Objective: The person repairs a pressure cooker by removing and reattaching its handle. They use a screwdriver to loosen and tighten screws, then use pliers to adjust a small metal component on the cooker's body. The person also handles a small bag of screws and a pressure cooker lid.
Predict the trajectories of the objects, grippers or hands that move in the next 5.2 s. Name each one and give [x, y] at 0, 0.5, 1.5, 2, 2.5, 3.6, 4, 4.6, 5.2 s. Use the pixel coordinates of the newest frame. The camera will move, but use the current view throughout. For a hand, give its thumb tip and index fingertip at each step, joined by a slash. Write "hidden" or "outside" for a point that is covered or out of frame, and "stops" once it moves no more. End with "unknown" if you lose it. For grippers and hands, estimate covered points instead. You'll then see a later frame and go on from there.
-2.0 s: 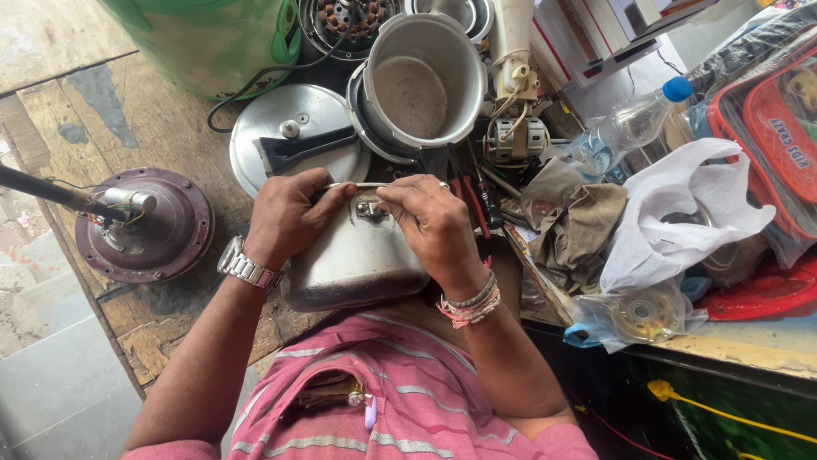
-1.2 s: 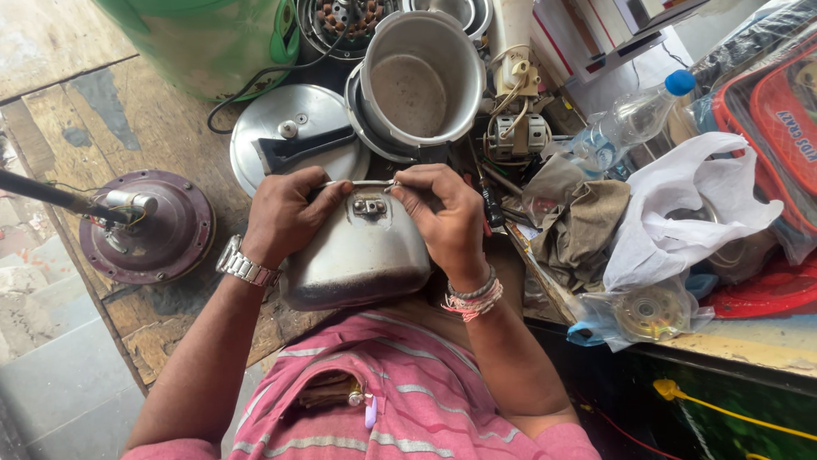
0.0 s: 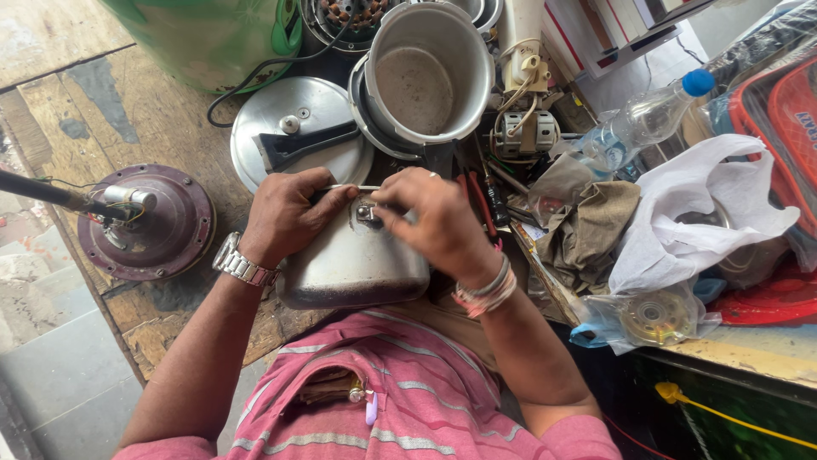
aluminium pressure cooker body with blackened base: [356, 252] [354, 250] [357, 246] [357, 252] [357, 252] [354, 253] [355, 252] [340, 260] [340, 263]
screwdriver with black taped handle: [494, 199] [498, 199] [503, 198] [531, 190] [490, 223] [466, 278] [541, 242] [480, 191] [453, 178]
left hand: [352, 192]/[326, 201] [341, 191]/[320, 200] [336, 187]/[318, 194] [344, 194]/[321, 203] [353, 192]/[330, 200] [356, 193]/[331, 204] [352, 193]/[329, 203] [342, 206]/[324, 205] [349, 212]/[332, 208]
right hand: [375, 214]/[377, 194] [438, 204]/[447, 191] [488, 217]/[493, 214] [528, 197]/[547, 180] [503, 234]/[578, 178] [415, 256]/[416, 248] [483, 229]/[508, 215] [462, 193]/[470, 172] [445, 183]/[442, 166]

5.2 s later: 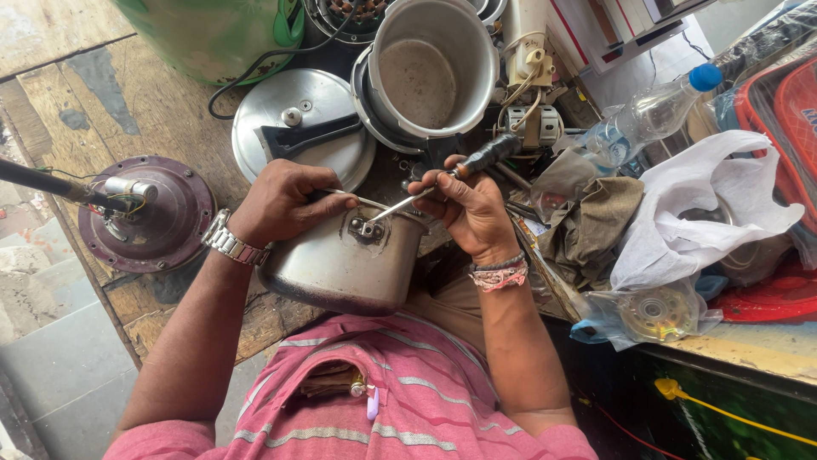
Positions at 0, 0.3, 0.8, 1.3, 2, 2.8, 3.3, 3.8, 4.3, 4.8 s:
aluminium pressure cooker body with blackened base: [342, 257] [344, 259] [349, 247] [366, 257] [366, 247] [351, 249] [358, 238] [356, 233] [353, 231] [352, 254]
screwdriver with black taped handle: [457, 172] [450, 158] [474, 244] [508, 240] [506, 219] [452, 291] [470, 271] [457, 258] [439, 242] [507, 238]
left hand: [351, 205]/[335, 201] [358, 208]/[338, 202] [351, 188]/[336, 195] [331, 156]/[340, 183] [348, 168]/[326, 195] [337, 174]/[323, 194] [346, 153]/[324, 184] [340, 151]/[327, 179] [336, 150]/[323, 174] [352, 184]/[329, 199]
right hand: [448, 177]/[446, 160] [441, 165]/[438, 149] [429, 236]/[442, 224] [451, 214]/[474, 205] [462, 205]/[479, 196] [408, 259]/[430, 255] [420, 236]/[446, 228] [409, 228]/[432, 226] [403, 225]/[410, 216] [457, 222]/[472, 204]

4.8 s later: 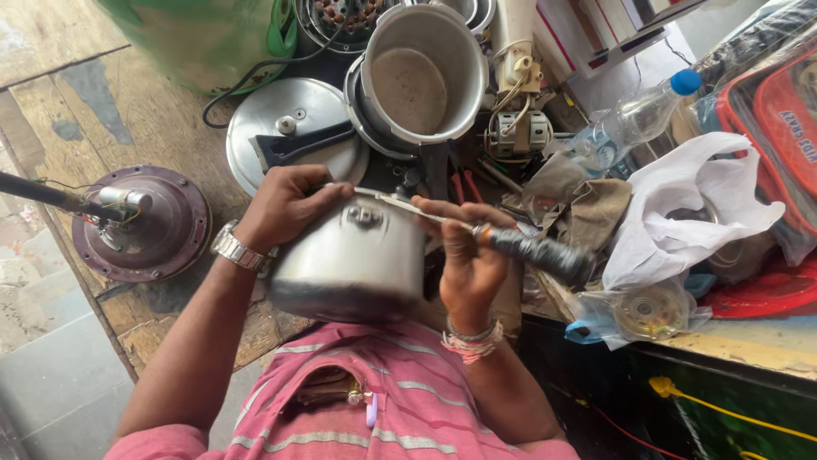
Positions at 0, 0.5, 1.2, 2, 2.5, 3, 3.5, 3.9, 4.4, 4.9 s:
aluminium pressure cooker body with blackened base: [349, 258] [342, 263] [354, 275] [356, 268] [348, 268] [347, 273] [376, 249] [363, 249] [378, 261] [363, 244]
screwdriver with black taped handle: [500, 239] [496, 210] [444, 143] [523, 191] [469, 181] [453, 164] [544, 184] [465, 185] [450, 188] [505, 280]
left hand: [348, 188]/[325, 204] [344, 199]/[329, 209] [371, 215]/[348, 215] [372, 206]/[349, 211] [363, 207]/[334, 213] [361, 214]/[338, 217] [302, 181]/[320, 200] [307, 195]/[333, 200] [322, 178]/[333, 200] [345, 167]/[324, 177]
right hand: [452, 224]/[466, 206] [459, 207]/[463, 192] [407, 196]/[409, 177] [481, 193]/[479, 187] [455, 181]/[447, 182] [439, 172]/[434, 170] [510, 198]/[512, 181] [491, 206]/[492, 175] [481, 212]/[479, 186] [449, 259]/[463, 243]

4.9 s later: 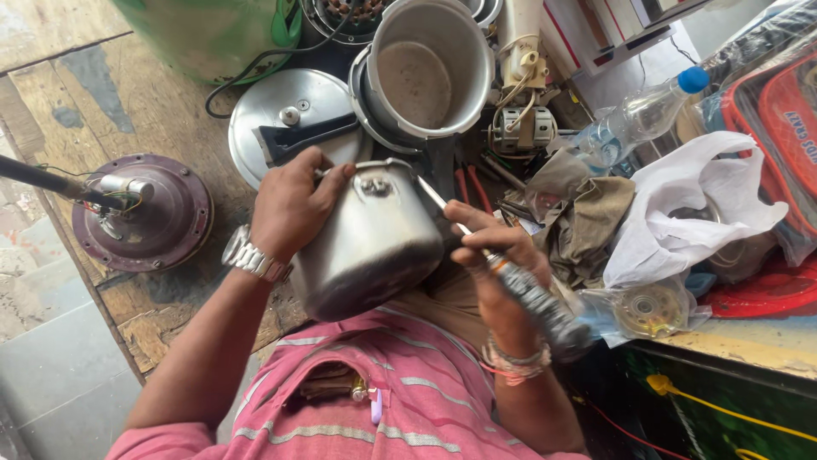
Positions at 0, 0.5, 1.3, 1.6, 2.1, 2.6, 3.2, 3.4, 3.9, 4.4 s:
aluminium pressure cooker body with blackened base: [368, 240] [366, 232] [356, 231] [355, 231] [353, 224] [362, 222] [368, 239] [367, 238] [362, 246] [355, 244]
screwdriver with black taped handle: [511, 276] [455, 270] [385, 261] [383, 258] [411, 254] [551, 246] [520, 185] [509, 179] [496, 181] [496, 181]
left hand: [350, 163]/[330, 172] [345, 148]/[330, 155] [352, 149]/[338, 164] [351, 148]/[341, 161] [333, 145]/[325, 162] [331, 141]/[316, 162] [356, 171]/[349, 176] [356, 170]/[345, 175] [362, 184]/[347, 187] [350, 179]/[341, 184]
right hand: [455, 255]/[469, 239] [410, 242]/[426, 228] [372, 238]/[379, 226] [369, 235]/[373, 221] [378, 236]/[375, 224] [471, 237]/[480, 226] [497, 204]/[511, 190] [485, 195]/[495, 184] [506, 169]/[513, 164] [506, 170]/[510, 165]

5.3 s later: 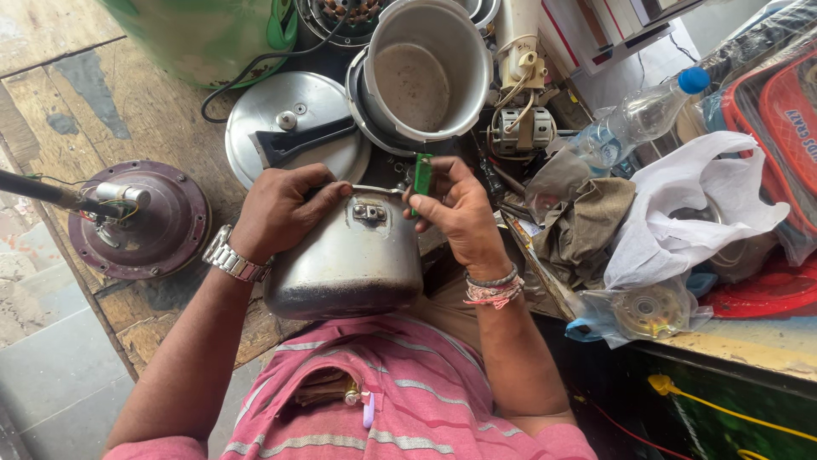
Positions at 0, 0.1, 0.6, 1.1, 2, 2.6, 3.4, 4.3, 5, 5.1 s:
small green folding knife: [421, 176] [414, 181] [381, 191] [384, 183] [371, 179] [405, 201] [427, 217] [420, 195] [427, 207] [436, 206]
left hand: [346, 188]/[335, 191] [349, 191]/[336, 192] [367, 198]/[359, 188] [363, 194]/[357, 183] [360, 191]/[356, 183] [356, 184]/[351, 183] stops
right hand: [412, 200]/[420, 164] [407, 201]/[418, 155] [388, 179]/[394, 154] [384, 167]/[384, 141] [372, 160]/[376, 140] [381, 176]/[380, 168] [399, 194]/[393, 195] [391, 212]/[397, 195] [400, 191]/[400, 188] [408, 185]/[405, 179]

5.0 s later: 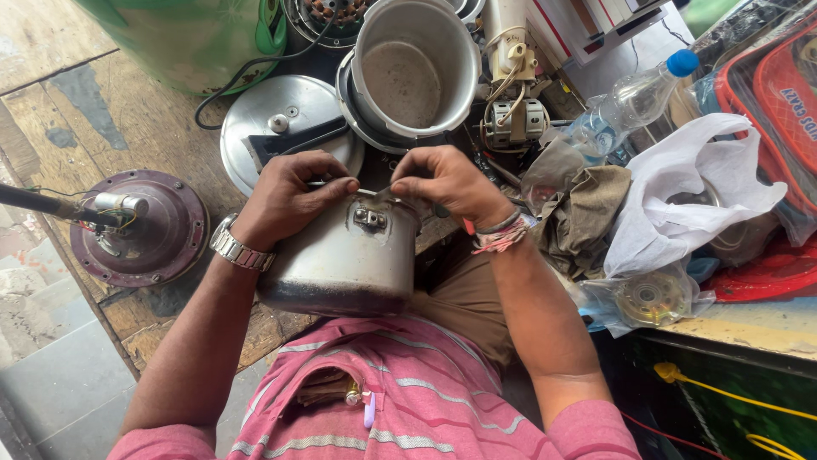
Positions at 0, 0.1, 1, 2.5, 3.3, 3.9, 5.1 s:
small green folding knife: [423, 202] [431, 201] [369, 217] hidden [377, 202] hidden hidden
left hand: [353, 186]/[345, 183] [350, 186]/[342, 184] [342, 178]/[340, 178] [343, 176]/[339, 175] [342, 184]/[338, 182] [336, 179]/[333, 181] [308, 171]/[304, 179]
right hand: [395, 188]/[394, 185] [402, 181]/[399, 175] [387, 233]/[378, 215] [389, 235]/[378, 210] [382, 208]/[382, 196] [384, 219]/[377, 196] [454, 197]/[454, 179]

